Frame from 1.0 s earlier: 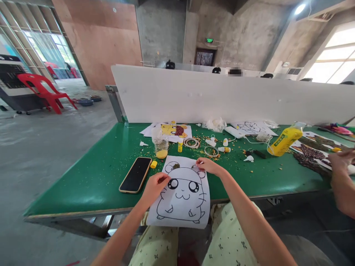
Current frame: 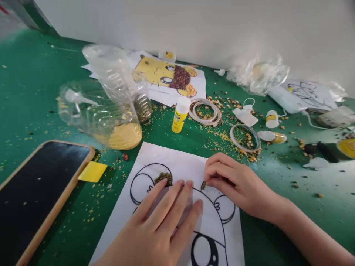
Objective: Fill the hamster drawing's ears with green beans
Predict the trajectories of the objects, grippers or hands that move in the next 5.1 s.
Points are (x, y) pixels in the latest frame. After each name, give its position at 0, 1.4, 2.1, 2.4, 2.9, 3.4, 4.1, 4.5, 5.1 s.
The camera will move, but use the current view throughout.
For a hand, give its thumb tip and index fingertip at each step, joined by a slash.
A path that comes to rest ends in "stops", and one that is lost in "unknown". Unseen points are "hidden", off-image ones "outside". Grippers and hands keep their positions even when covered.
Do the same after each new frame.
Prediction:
left hand: (189, 237)/(201, 205) (186, 233)/(200, 205) (189, 242)/(201, 205) (189, 247)/(201, 206) (189, 246)/(200, 205) (188, 241)/(201, 204) (185, 236)/(205, 199) (178, 228)/(209, 201) (212, 215)/(209, 200)
right hand: (211, 177)/(208, 184) (211, 178)/(207, 185) (210, 178)/(207, 184) (210, 181)/(206, 188) (209, 180)/(206, 186) (209, 181)/(206, 187) (213, 182)/(212, 183) (209, 182)/(207, 181) (213, 170)/(208, 163)

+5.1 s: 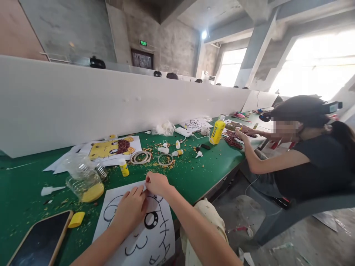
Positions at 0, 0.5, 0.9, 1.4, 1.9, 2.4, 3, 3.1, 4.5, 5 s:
left hand: (143, 198)/(147, 197) (138, 199)/(145, 200) (138, 200)/(148, 195) (138, 203)/(149, 190) (140, 201)/(148, 188) (141, 202)/(147, 193) (144, 203)/(147, 194) (144, 203)/(147, 195) (144, 203)/(147, 197) (144, 205)/(147, 197)
right hand: (148, 184)/(146, 183) (146, 185)/(146, 184) (153, 177)/(153, 178) (178, 153)/(177, 154) (171, 158)/(170, 159) (154, 182)/(153, 182) (154, 191)/(153, 191) (154, 191)/(153, 191) stops

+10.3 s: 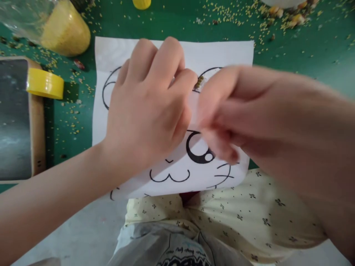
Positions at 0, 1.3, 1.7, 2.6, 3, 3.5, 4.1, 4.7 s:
left hand: (186, 98)/(189, 95) (184, 100)/(192, 83) stops

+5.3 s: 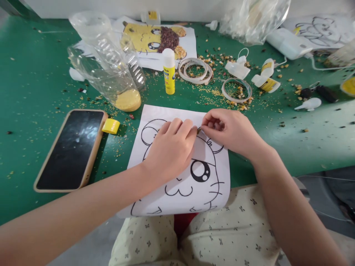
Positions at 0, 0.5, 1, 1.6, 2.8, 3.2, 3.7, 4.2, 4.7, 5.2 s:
small white tape backing scrap: hidden hidden hidden hidden hidden hidden (209, 121) (212, 120) (216, 120) (219, 114)
right hand: (207, 128)/(207, 129) (209, 125)/(208, 127) (208, 127)/(207, 128) (209, 126)/(208, 128) (207, 128)/(210, 130) (210, 127)/(210, 129) (212, 124)/(211, 125) (216, 119)/(216, 120) (218, 117)/(218, 119) (225, 113)/(221, 114)

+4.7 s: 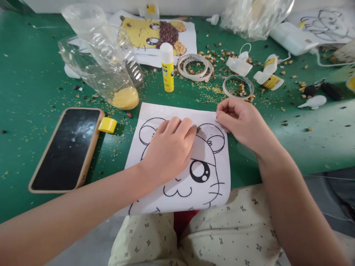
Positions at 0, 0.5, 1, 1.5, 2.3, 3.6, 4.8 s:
small white tape backing scrap: (216, 118) (220, 112) (223, 112) hidden hidden hidden hidden
right hand: (218, 116)/(218, 117) (225, 111)/(221, 112) (236, 108)/(222, 113) (213, 126)/(212, 128) (214, 125)/(214, 128) (215, 126)/(216, 130) (218, 128)/(213, 128)

